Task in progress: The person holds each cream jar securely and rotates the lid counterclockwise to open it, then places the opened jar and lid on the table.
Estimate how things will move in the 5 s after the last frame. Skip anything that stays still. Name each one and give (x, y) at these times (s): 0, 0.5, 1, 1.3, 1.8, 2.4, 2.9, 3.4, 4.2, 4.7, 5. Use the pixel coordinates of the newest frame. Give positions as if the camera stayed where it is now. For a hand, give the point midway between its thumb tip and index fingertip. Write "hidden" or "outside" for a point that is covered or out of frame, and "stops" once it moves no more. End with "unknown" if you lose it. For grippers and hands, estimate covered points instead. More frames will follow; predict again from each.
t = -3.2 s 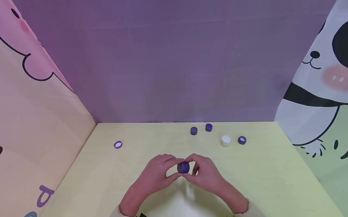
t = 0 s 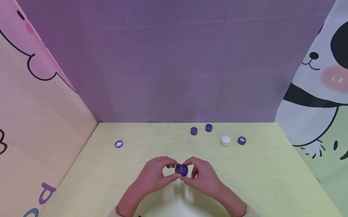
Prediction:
small purple cream jar: (184, 170) (185, 171) (184, 171) (184, 172) (184, 172) (184, 173) (184, 171) (184, 174) (186, 174) (190, 175) (191, 174)
purple lid with white liner: (178, 170) (179, 171) (178, 172) (178, 171) (178, 172) (178, 173) (172, 173) (164, 172) (139, 160) (127, 154) (124, 152)
left hand: (175, 170) (175, 170) (176, 170) (176, 170) (175, 171) (176, 171) (169, 173) (161, 172) (137, 160) (125, 153) (122, 152)
right hand: (176, 171) (177, 171) (177, 171) (176, 171) (177, 171) (177, 172) (178, 171) (178, 175) (181, 175) (184, 175) (185, 175)

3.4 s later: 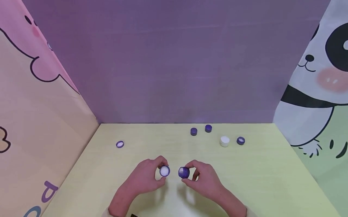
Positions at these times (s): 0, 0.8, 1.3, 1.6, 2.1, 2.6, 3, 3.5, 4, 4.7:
small purple cream jar: (184, 172) (186, 173) (190, 174) (191, 173) (189, 173) (191, 174) (188, 174) (188, 172) (189, 173) (190, 170)
purple lid with white liner: (165, 171) (140, 159) (128, 153) (125, 152) (121, 150) (123, 150) stops
left hand: (161, 171) (138, 160) (126, 153) (123, 152) (120, 149) (122, 149) (123, 149) (123, 149) (122, 148) (124, 143)
right hand: (178, 173) (181, 174) (184, 174) (185, 174) (184, 174) (185, 175) (184, 174) (183, 173) (184, 174) (185, 170)

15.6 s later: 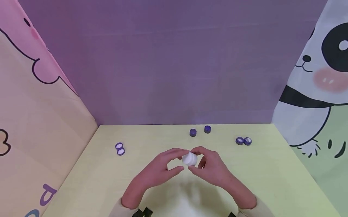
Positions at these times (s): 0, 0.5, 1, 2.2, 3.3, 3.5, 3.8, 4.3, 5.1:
white jar lid: (187, 159) (182, 160) (183, 160) (182, 159) stops
right hand: (185, 160) (179, 160) (180, 161) (181, 158) (179, 161) stops

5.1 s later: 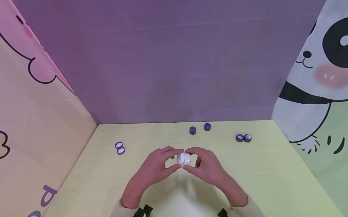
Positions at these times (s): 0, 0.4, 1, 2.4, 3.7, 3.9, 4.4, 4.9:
white jar lid: (181, 159) (181, 158) (182, 160) (183, 161) (181, 162) (179, 163) (172, 164) (165, 163)
left hand: (177, 158) (177, 157) (177, 160) (178, 161) (178, 163) (175, 163) (169, 163) (162, 162)

